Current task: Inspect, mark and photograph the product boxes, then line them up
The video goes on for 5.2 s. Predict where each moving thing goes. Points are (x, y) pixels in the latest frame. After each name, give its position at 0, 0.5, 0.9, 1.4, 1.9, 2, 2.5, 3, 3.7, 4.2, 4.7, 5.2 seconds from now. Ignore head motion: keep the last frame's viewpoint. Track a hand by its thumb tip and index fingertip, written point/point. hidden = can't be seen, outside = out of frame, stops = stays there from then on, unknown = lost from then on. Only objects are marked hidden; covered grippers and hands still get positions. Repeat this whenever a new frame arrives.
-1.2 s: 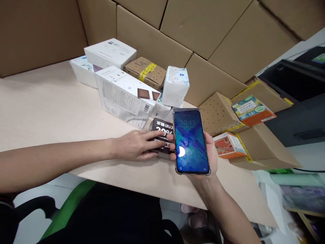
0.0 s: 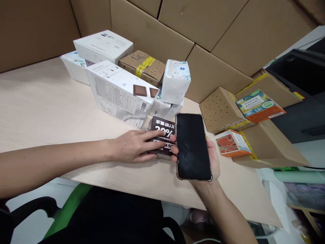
smartphone in clear case: (193, 146) (196, 149) (222, 173) (216, 174) (225, 184) stops
dark brown BUJI snack box: (164, 134) (164, 134) (164, 134) (176, 147) (223, 116) (235, 108) (194, 102) stops
orange and teal Bioking box: (259, 106) (259, 106) (259, 106) (259, 106) (259, 106) (259, 106) (259, 106) (262, 106) (170, 138) (172, 139) (171, 136) (173, 138)
left hand: (155, 155)/(165, 144) (154, 154)/(165, 144) (154, 153)/(163, 144) (155, 152)/(164, 143) (151, 145)/(166, 127) (154, 154)/(167, 144) (153, 153)/(163, 147) (153, 153)/(161, 149) (160, 145)/(164, 123) (158, 145)/(161, 119) (158, 152)/(168, 129) (157, 153)/(171, 138)
right hand: (203, 133)/(178, 133) (211, 135)/(183, 132) (218, 182)/(220, 161) (206, 182)/(219, 158) unknown

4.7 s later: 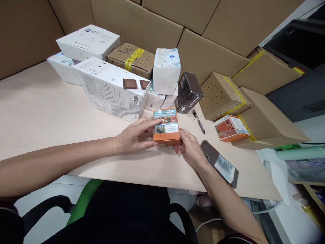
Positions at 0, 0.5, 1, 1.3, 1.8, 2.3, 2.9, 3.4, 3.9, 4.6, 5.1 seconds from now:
smartphone in clear case: (220, 164) (220, 164) (220, 164) (220, 164) (220, 164) (220, 164) (220, 164) (220, 164) (220, 164) (220, 164) (214, 160)
orange and teal Bioking box: (166, 126) (167, 128) (167, 132) (168, 132) (168, 130) (167, 130) (168, 133) (168, 133) (170, 133) (169, 130) (168, 131)
black pen: (199, 121) (199, 121) (198, 118) (208, 113) (219, 118) (209, 117) (198, 120) (195, 120) (218, 114) (190, 129) (190, 129)
left hand: (156, 143)/(163, 120) (155, 144)/(166, 128) (162, 151)/(164, 113) (163, 148)/(165, 108) (163, 146)/(168, 121) (163, 147)/(169, 141) (163, 149)/(171, 145) (164, 149)/(170, 144) (161, 147)/(170, 142) (161, 143)/(170, 140) (161, 144)/(169, 139)
right hand: (179, 128)/(173, 134) (182, 132)/(178, 127) (198, 123)/(200, 125) (207, 121)/(206, 123) (208, 112)/(200, 113) (188, 115)/(189, 117) (175, 120)/(176, 125) (174, 121)/(174, 127) (193, 116)/(193, 121) (196, 127)/(200, 132) (214, 169)/(217, 153)

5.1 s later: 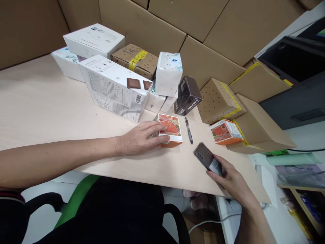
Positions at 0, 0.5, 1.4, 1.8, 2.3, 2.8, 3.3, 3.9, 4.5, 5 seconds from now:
smartphone in clear case: (209, 161) (223, 158) (177, 141) (176, 142) (176, 142) (218, 151) (201, 163) (205, 165) stops
orange and teal Bioking box: (169, 129) (169, 131) (158, 119) (158, 119) (158, 118) (168, 130) (169, 130) (172, 127) (210, 112) (195, 107)
left hand: (160, 143)/(168, 139) (160, 143)/(167, 138) (160, 148)/(161, 142) (160, 147)/(161, 142) (160, 147)/(159, 142) (160, 144)/(166, 138) (159, 142)/(167, 138) (149, 146)/(167, 140) (154, 145)/(166, 141) (153, 143)/(166, 139)
right hand: (208, 170)/(212, 155) (236, 153)/(211, 141) (189, 128)/(166, 130) (190, 129)/(164, 130) (190, 126)/(163, 128) (223, 149)/(213, 136) (200, 172)/(199, 153) (160, 138)/(171, 120) (210, 113)/(217, 107) (195, 102)/(196, 101)

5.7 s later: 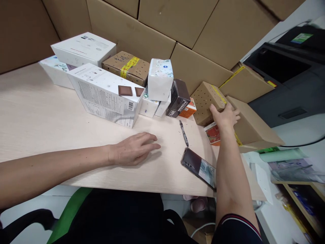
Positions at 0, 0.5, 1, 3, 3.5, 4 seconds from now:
dotted cardboard box with yellow tape: (210, 103) (234, 89) (205, 133) (182, 145) (170, 138) (166, 140)
left hand: (149, 150)/(160, 147) (149, 150)/(159, 147) (132, 137)/(140, 119) (136, 122)/(142, 112) (137, 119)/(138, 106) (122, 123)/(137, 110)
right hand: (210, 106)/(224, 105) (239, 103)/(262, 97) (243, 125)/(218, 114) unknown

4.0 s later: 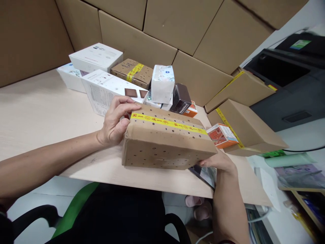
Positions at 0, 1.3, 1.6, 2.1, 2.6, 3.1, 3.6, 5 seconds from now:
smartphone in clear case: (204, 174) (210, 172) (211, 168) (214, 167) (214, 170) stops
black pen: hidden hidden hidden hidden hidden (237, 124) (224, 124) hidden
dotted cardboard box with yellow tape: (168, 138) (165, 146) (166, 145) (171, 143) (174, 142) (172, 140) stops
left hand: (128, 121)/(142, 110) (131, 153)/(138, 146) (141, 167)/(150, 171) (139, 160)/(146, 163) (144, 156)/(153, 157) stops
right hand: (204, 165)/(189, 139) (199, 176)/(201, 157) (201, 171)/(205, 152) (205, 171)/(208, 152) (188, 139)/(188, 141) (214, 117)/(213, 119) (198, 123)/(197, 129) (202, 144)/(203, 143)

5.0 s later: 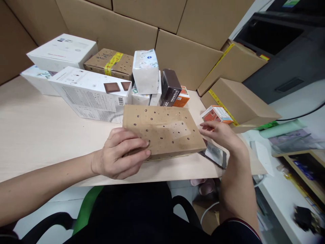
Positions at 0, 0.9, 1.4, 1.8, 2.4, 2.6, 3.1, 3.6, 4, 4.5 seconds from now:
smartphone in clear case: (214, 154) (225, 154) (237, 174) (189, 164) (185, 152) (186, 153) (226, 156) (213, 152) (212, 157) hidden
dotted cardboard box with yellow tape: (162, 132) (162, 133) (162, 131) (152, 130) (150, 130) (149, 130) (160, 132) (158, 132) (161, 133) (160, 145)
left hand: (138, 156)/(147, 155) (140, 156)/(147, 153) (140, 157)/(147, 153) (140, 158)/(148, 152) (140, 158)/(148, 152) (140, 158)/(147, 153) (141, 158)/(148, 156) (134, 160)/(142, 146) (133, 129)/(132, 123) (126, 126)/(132, 122)
right hand: (197, 130)/(198, 128) (240, 140)/(215, 133) (260, 155)/(219, 132) (210, 134)/(171, 135) (206, 128)/(174, 120) (210, 129)/(177, 121) (221, 147)/(226, 132) (206, 148)/(206, 136) (214, 143)/(193, 103) (199, 198)/(185, 138)

